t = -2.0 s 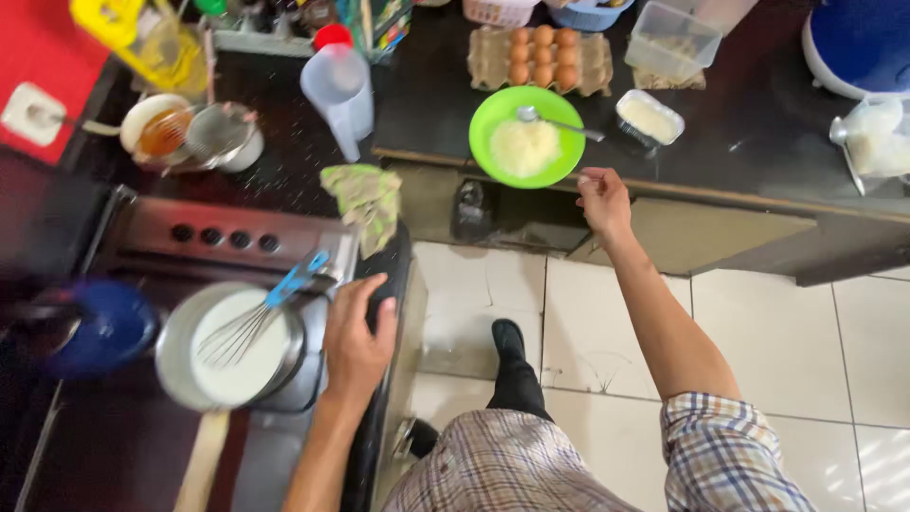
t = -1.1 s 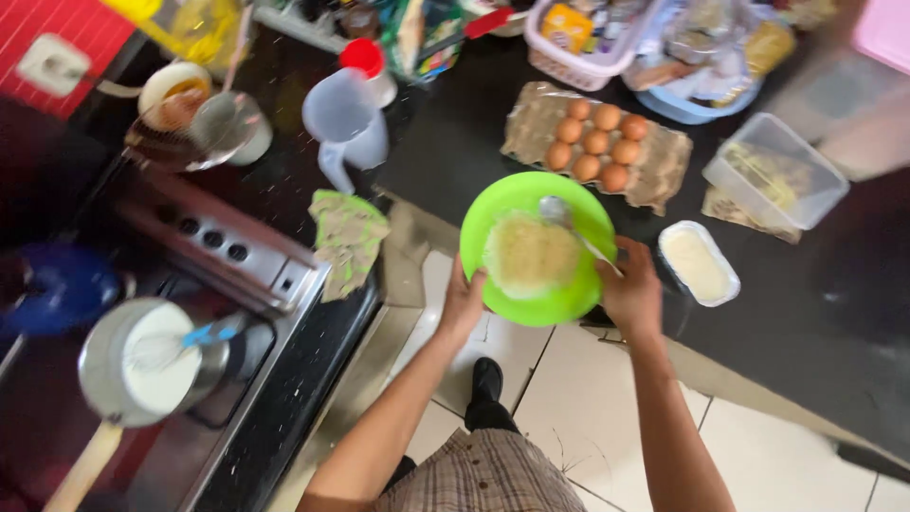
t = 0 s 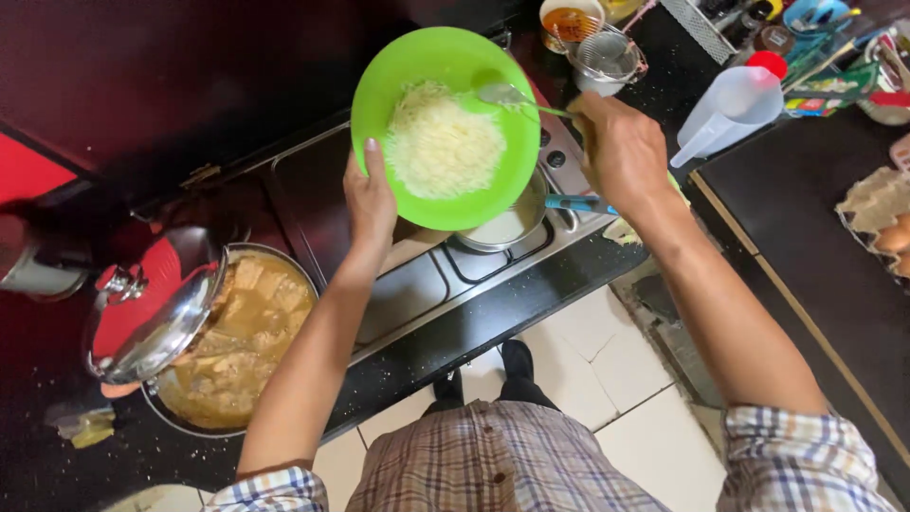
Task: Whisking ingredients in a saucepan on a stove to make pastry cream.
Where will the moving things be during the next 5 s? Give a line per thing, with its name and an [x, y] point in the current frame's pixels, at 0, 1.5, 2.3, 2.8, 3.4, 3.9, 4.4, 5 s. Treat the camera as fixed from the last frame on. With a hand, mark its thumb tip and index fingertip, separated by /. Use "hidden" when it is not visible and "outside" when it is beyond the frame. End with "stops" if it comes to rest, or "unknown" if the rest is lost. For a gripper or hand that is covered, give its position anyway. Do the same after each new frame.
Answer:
green plastic plate: [445, 128] [425, 172] [424, 172] [423, 172] [427, 170] [426, 169] [429, 170] [441, 164]
metal spoon: [529, 104] [470, 167] [492, 196] [506, 207] [456, 207] [483, 208] [504, 158] [502, 202]
left hand: [370, 141]/[378, 133] [367, 173]/[369, 162] [373, 174]/[370, 154] [373, 174]/[371, 152] [376, 172]/[370, 150] [377, 171]/[374, 148] [381, 170]/[376, 146] [396, 167]/[394, 137]
right hand: [582, 123]/[579, 113] [523, 173]/[501, 157] [542, 204]/[515, 188] [563, 214]/[531, 198] [501, 210]/[474, 193] [523, 218]/[506, 200] [554, 175]/[527, 157] [540, 213]/[519, 198]

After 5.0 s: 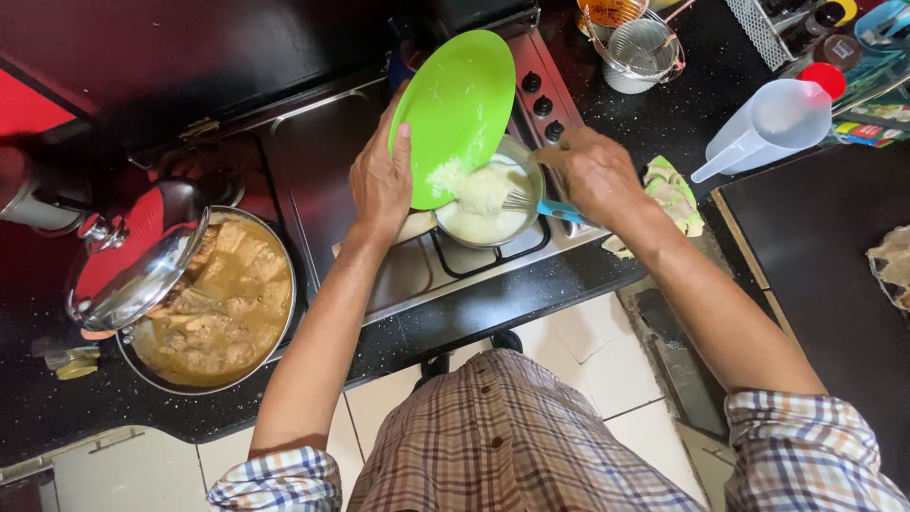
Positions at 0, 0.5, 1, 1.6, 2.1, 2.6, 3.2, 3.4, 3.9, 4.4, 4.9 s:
green plastic plate: [452, 119] [445, 115] [457, 113] [441, 118] [451, 123] [446, 119] [455, 113] [467, 117] [459, 116] [429, 115] [449, 127]
metal spoon: [518, 162] [498, 153] [488, 149] [539, 98] [517, 129] [540, 122] [497, 166] [479, 162] [503, 170] [504, 126] [474, 146]
left hand: [405, 122]/[401, 88] [390, 119]/[384, 89] [402, 120]/[397, 87] [384, 124]/[381, 96] [397, 132]/[393, 99] [387, 129]/[386, 98] [394, 127]/[391, 95] [409, 127]/[406, 94] [401, 124]/[398, 91] [358, 131]/[370, 119] [372, 132]/[390, 125]
right hand: [560, 173]/[536, 157] [549, 161]/[531, 150] [545, 165]/[517, 144] [598, 134]/[574, 106] [574, 158]/[549, 135] [599, 154]/[577, 133] [565, 185]/[536, 164] [539, 170]/[514, 155] [551, 176]/[532, 160] [535, 150]/[528, 144] [534, 159]/[511, 148]

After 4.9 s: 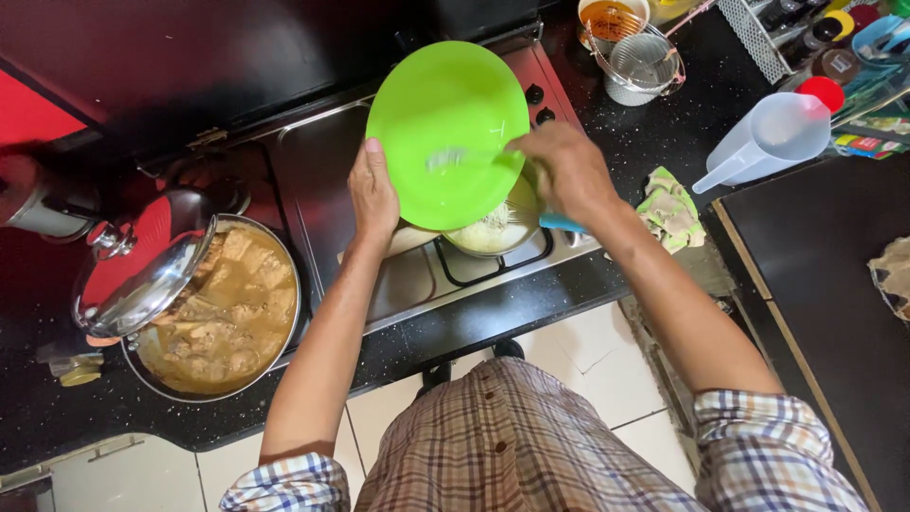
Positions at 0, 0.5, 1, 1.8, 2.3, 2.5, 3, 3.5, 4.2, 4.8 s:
green plastic plate: [448, 135] [454, 133] [456, 137] [492, 128] [472, 122] [479, 121] [496, 117] [479, 89] [396, 176] [518, 185]
metal spoon: [472, 154] [491, 179] [508, 151] [498, 178] [498, 178] [482, 170] [467, 168] [505, 198] [507, 161] [530, 200]
left hand: [372, 140]/[390, 133] [376, 137]/[381, 114] [385, 138]/[391, 109] [414, 145]/[419, 112] [394, 145]/[399, 109] [397, 143]/[404, 108] [402, 137]/[408, 102] [376, 120]/[378, 79] [290, 221]/[293, 194] [441, 242]/[430, 228]
right hand: [531, 166]/[508, 155] [534, 179]/[515, 165] [556, 174]/[541, 159] [555, 183]/[530, 166] [557, 192]/[535, 179] [541, 177]/[522, 161] [534, 177]/[507, 160] [566, 211]/[544, 191] [547, 198]/[537, 191] [561, 223]/[562, 217]

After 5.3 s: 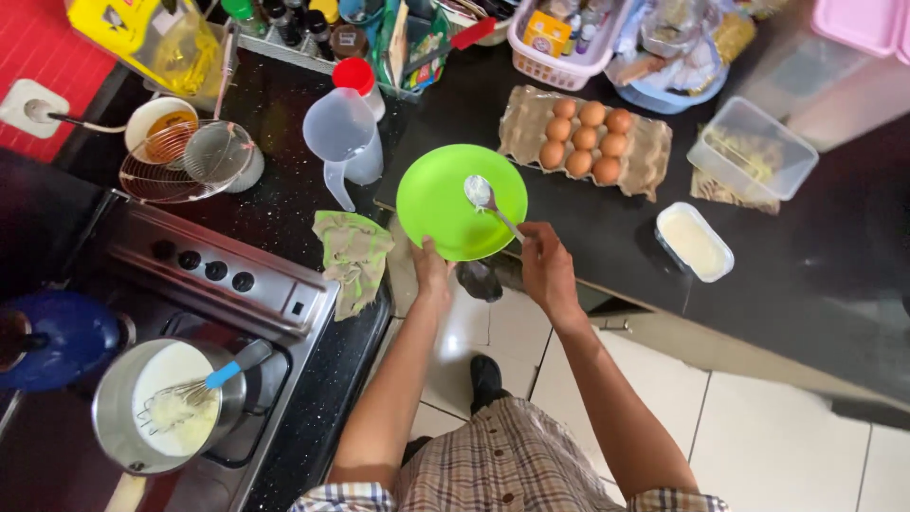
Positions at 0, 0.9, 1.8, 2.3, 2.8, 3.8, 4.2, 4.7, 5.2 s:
green plastic plate: [462, 202] [804, 339] stops
metal spoon: [496, 212] [449, 217] [437, 244] [425, 249] [426, 245] [429, 210] [418, 223] [415, 223] [408, 224]
wire whisk with blue handle: [209, 383] [209, 383] [499, 232] [511, 250] [518, 259] [501, 242] [500, 243] [491, 255] [496, 256]
left hand: [426, 236]/[423, 226] [475, 262]/[491, 266] [422, 271]/[426, 282] [413, 274]/[407, 278] [406, 247]/[402, 251] [404, 210]/[400, 209] [394, 239]/[392, 226] [401, 241]/[387, 231] [383, 230]/[381, 225]
right hand: [526, 238]/[525, 229] [494, 265]/[493, 255] [523, 255]/[528, 238] [538, 267]/[544, 261] [564, 287]/[567, 281] [531, 283]/[540, 272] [524, 286]/[533, 274] [508, 307]/[517, 290] [512, 320]/[519, 300]

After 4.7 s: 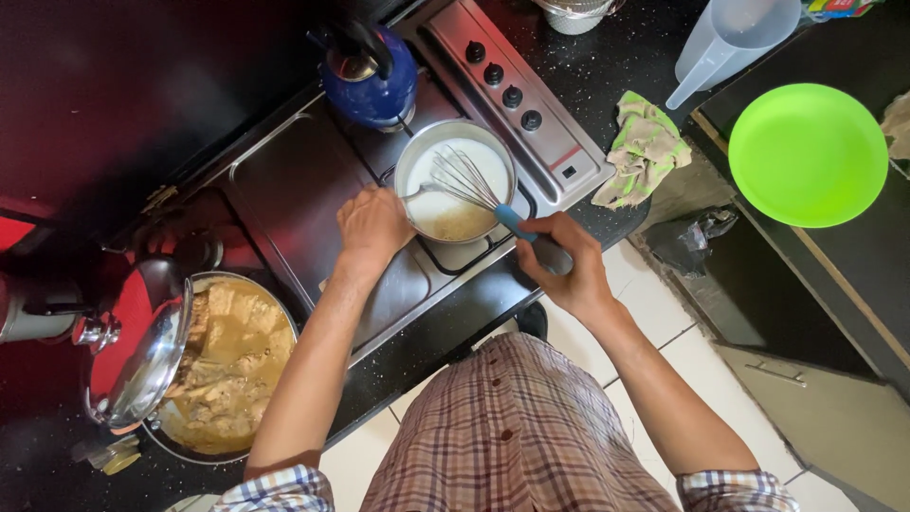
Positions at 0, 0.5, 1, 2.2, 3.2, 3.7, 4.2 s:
left hand: [407, 212]/[392, 206] [386, 202]/[383, 199] [386, 210]/[386, 203] [371, 212]/[374, 202] [373, 200]/[373, 204] [397, 192]/[392, 197] [391, 188]/[386, 190]
right hand: [520, 245]/[525, 227] [526, 257]/[529, 234] [511, 267]/[512, 247] [510, 276]/[507, 254] [525, 266]/[526, 245] [526, 237]/[530, 222] [524, 231]/[525, 211]

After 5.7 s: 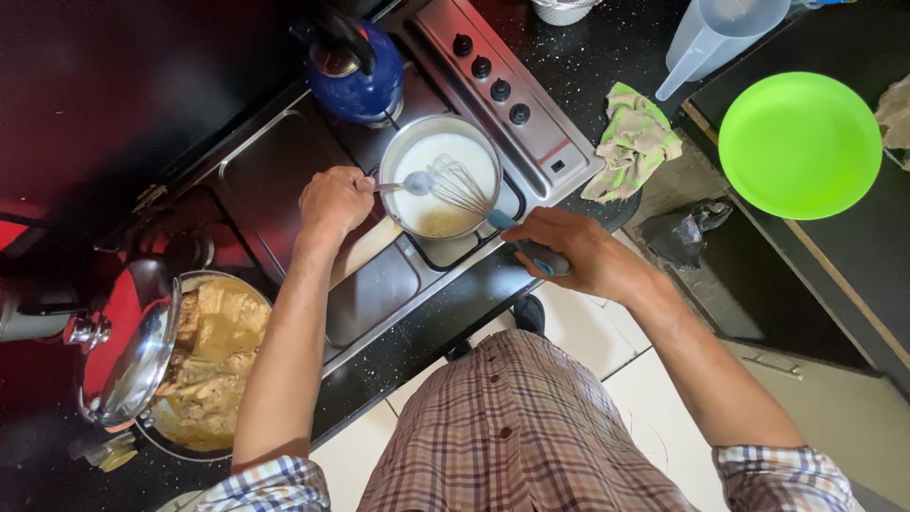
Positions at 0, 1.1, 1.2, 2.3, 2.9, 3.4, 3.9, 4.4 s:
metal spoon: [398, 185] [395, 187] [397, 189] [386, 187] [384, 198] [384, 193] [374, 168] [451, 140]
wire whisk with blue handle: [493, 216] [498, 215] [489, 218] [510, 207] [490, 224] [483, 241] [471, 240] [399, 248]
left hand: [369, 179]/[366, 188] [363, 179]/[360, 186] [364, 181]/[361, 188] [352, 198]/[339, 204] [355, 214]/[342, 213] [352, 210]/[338, 213] [347, 189]/[333, 193] [409, 168]/[414, 171]
right hand: [519, 262]/[504, 240] [525, 266]/[505, 246] [520, 267]/[504, 244] [530, 259]/[519, 233] [504, 276]/[498, 251] [498, 299]/[488, 274] [478, 297]/[468, 272] [406, 265]/[410, 242]

